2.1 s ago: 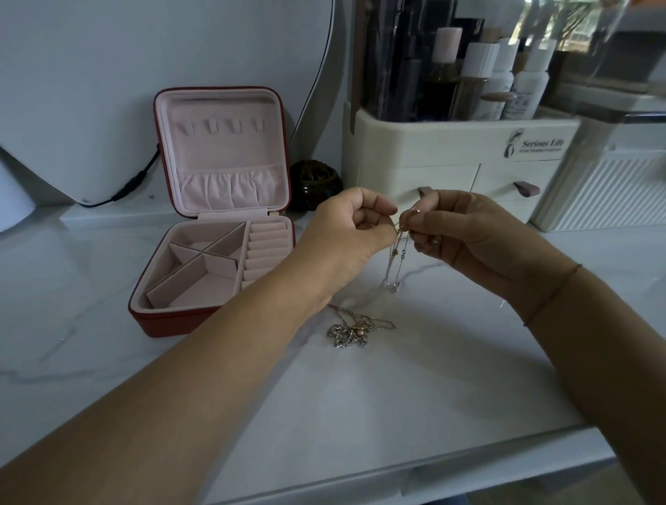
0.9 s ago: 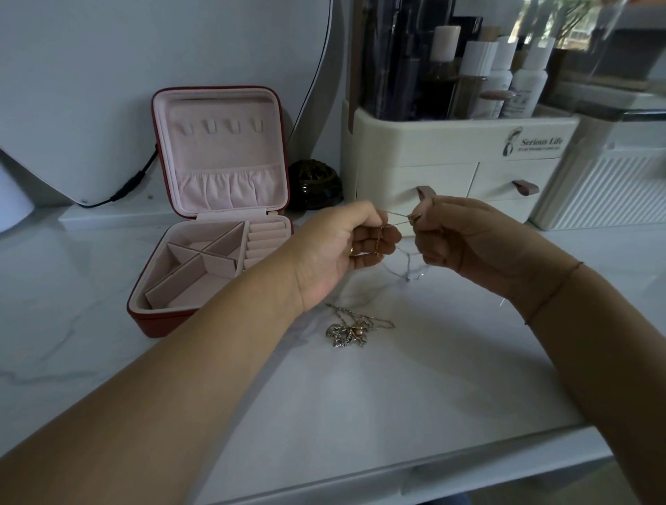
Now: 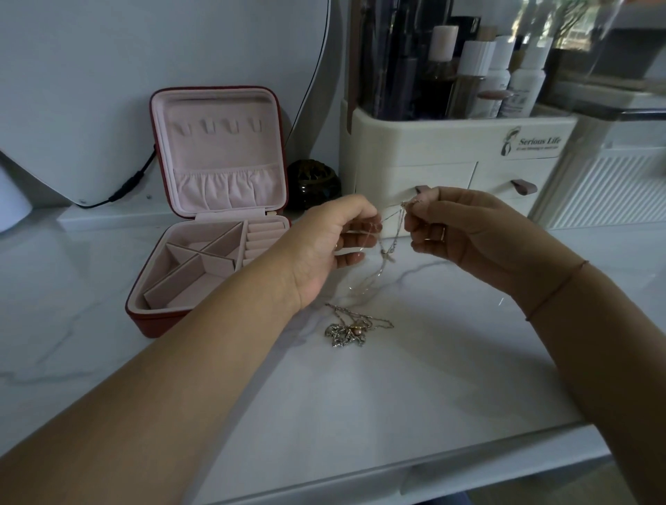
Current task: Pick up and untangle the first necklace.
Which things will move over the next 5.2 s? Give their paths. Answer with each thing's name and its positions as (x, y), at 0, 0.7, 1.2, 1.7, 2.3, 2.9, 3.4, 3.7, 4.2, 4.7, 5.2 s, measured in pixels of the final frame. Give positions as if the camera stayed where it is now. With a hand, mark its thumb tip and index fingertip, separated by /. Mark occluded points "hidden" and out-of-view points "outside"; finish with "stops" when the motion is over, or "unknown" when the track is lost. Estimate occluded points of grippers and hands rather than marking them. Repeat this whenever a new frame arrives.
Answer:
thin chain necklace with small charms: (387, 250) (397, 221) (400, 200) (390, 206) (401, 217) (415, 240) (388, 240) (403, 235) (406, 200) (404, 224) (398, 252)
left hand: (374, 214)/(383, 221) (379, 201)/(387, 207) (371, 201)/(381, 211) (344, 172)/(353, 177) (395, 227)/(388, 231) (408, 221)/(411, 211) (385, 202)/(390, 205) (378, 217)/(385, 231) (348, 194)/(354, 198) (373, 217)/(376, 230) (399, 218)/(406, 214)
right hand: (412, 215)/(414, 216) (425, 189)/(429, 205) (434, 183)/(425, 198) (421, 196)/(427, 206) (443, 168)/(438, 179) (411, 193)/(401, 193) (406, 203)/(401, 209) (441, 175)/(439, 187) (456, 174)/(459, 186) (437, 177)/(426, 183) (402, 206)/(390, 201)

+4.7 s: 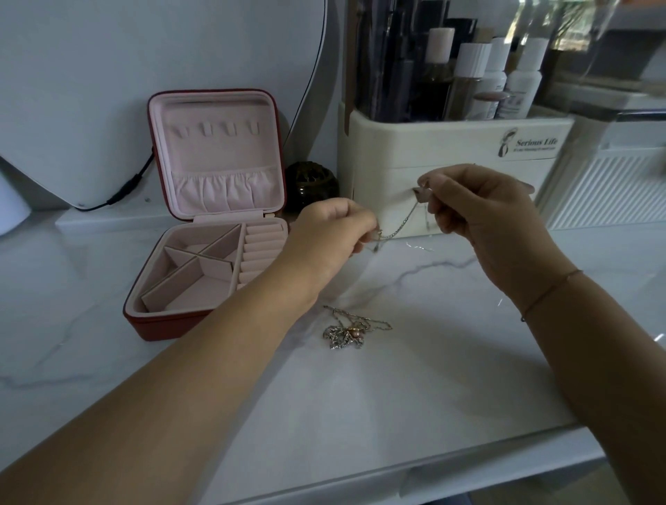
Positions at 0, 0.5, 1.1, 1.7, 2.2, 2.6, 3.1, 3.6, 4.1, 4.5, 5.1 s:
thin chain necklace with small charms: (402, 226) (396, 254) (388, 255) (385, 254) (386, 258) (378, 257) (378, 256) (387, 222) (393, 228) (394, 258) (382, 251)
left hand: (370, 219)/(374, 232) (396, 220)/(403, 216) (398, 224)/(402, 227) (389, 224)/(394, 224) (392, 222)/(397, 228) (389, 220)/(390, 224) (388, 225)/(390, 226) (349, 188)/(347, 204) (373, 200)/(378, 205) (395, 240)/(399, 232) (376, 212)/(384, 216)
right hand: (434, 179)/(423, 185) (399, 208)/(387, 203) (408, 207)/(395, 197) (404, 217)/(389, 208) (400, 229)/(391, 220) (397, 227)/(387, 225) (393, 224)/(389, 226) (422, 204)/(415, 210) (411, 208)/(411, 211) (403, 221)/(399, 211) (389, 239)/(389, 246)

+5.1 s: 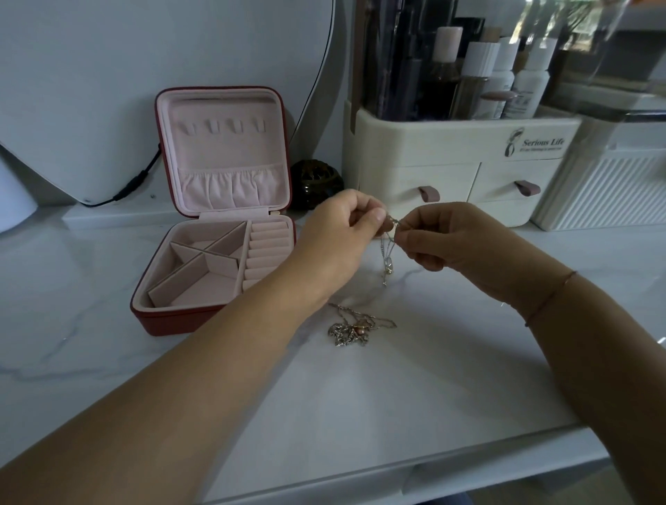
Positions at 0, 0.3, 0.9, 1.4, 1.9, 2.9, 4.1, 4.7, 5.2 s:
thin chain necklace with small charms: (387, 249) (375, 238) (392, 207) (394, 251) (400, 260) (396, 262) (398, 265) (395, 265) (390, 263)
left hand: (382, 210)/(390, 215) (379, 209)/(385, 202) (360, 195)/(367, 196) (380, 230)/(389, 232) (406, 240)/(405, 229) (398, 231)/(400, 237) (411, 235)/(415, 232) (406, 232)/(405, 231) (397, 227)/(401, 231)
right hand: (395, 238)/(395, 245) (419, 204)/(415, 214) (435, 198)/(433, 207) (412, 216)/(406, 221) (406, 224)/(398, 211) (409, 231)/(396, 215) (413, 222)/(404, 209) (411, 230)/(400, 214) (400, 243)/(390, 225)

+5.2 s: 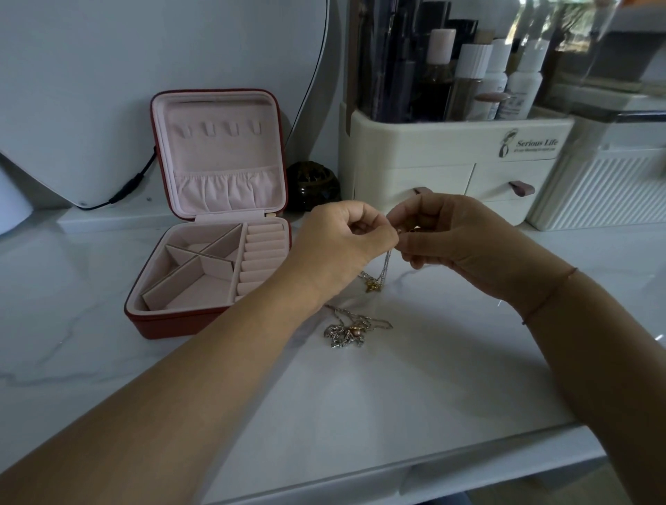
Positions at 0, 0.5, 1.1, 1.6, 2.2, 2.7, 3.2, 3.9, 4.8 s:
thin chain necklace with small charms: (385, 264) (389, 262) (387, 263) (389, 264) (416, 238) (435, 224) (434, 217) (408, 239) (388, 256)
left hand: (392, 228)/(396, 232) (392, 226)/(398, 233) (389, 236)/(387, 227) (391, 239)/(386, 225) (394, 254)/(393, 233) (386, 256)/(393, 242) (391, 272)/(385, 266) (384, 235)/(386, 225) (394, 224)/(399, 228)
right hand: (395, 244)/(385, 227) (397, 237)/(397, 240) (393, 238)/(391, 238) (396, 251)/(397, 253) (437, 187)/(436, 192) (476, 191)/(481, 185) (480, 182)/(481, 174) (426, 192)/(418, 187) (413, 195)/(397, 209)

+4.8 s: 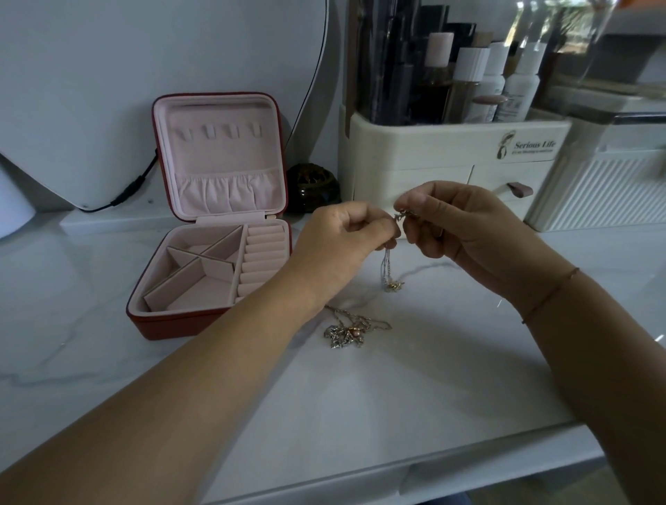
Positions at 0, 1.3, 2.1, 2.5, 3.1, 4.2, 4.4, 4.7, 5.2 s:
thin chain necklace with small charms: (387, 257) (396, 231) (407, 236) (397, 247) (385, 251) (386, 255) (380, 260) (383, 271) (376, 262)
left hand: (393, 225)/(398, 230) (345, 193)/(338, 203) (387, 221)/(377, 238) (391, 225)/(391, 210) (389, 211)/(397, 221) (391, 213)/(396, 226) (379, 224)/(390, 236) (381, 217)/(390, 242) (371, 222)/(390, 226)
right hand: (411, 197)/(396, 211) (439, 191)/(440, 196) (439, 178)/(438, 181) (409, 208)/(397, 202) (382, 171)/(387, 190) (386, 202)/(372, 199) (385, 209)/(372, 202) (386, 216)/(377, 207) (390, 227)/(386, 217)

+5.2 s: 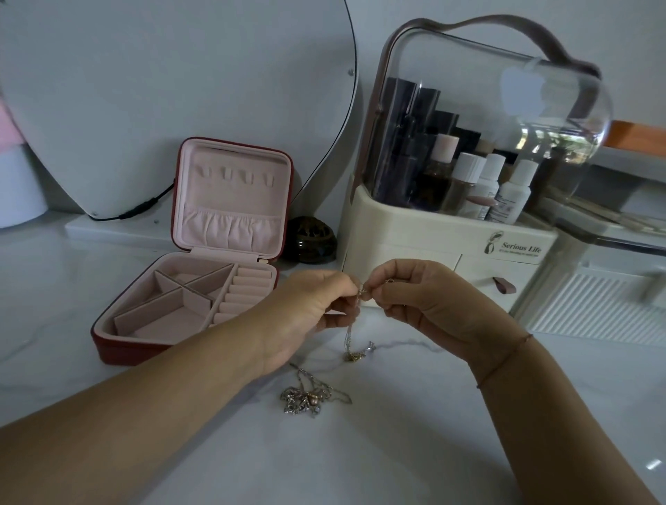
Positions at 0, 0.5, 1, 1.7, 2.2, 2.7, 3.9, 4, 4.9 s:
left hand: (354, 288)/(370, 297) (356, 286)/(367, 292) (358, 283)/(372, 301) (362, 288)/(357, 273) (358, 298)/(365, 283) (373, 298)/(372, 294) (359, 284)/(360, 282) (359, 283)/(361, 281) (357, 293)/(371, 308)
right hand: (370, 297)/(367, 288) (368, 281)/(369, 269) (371, 290)/(360, 284) (369, 295)/(358, 283) (364, 285)/(357, 293) (371, 280)/(362, 286) (361, 296)/(353, 293) (360, 293)/(355, 289) (364, 289)/(364, 295)

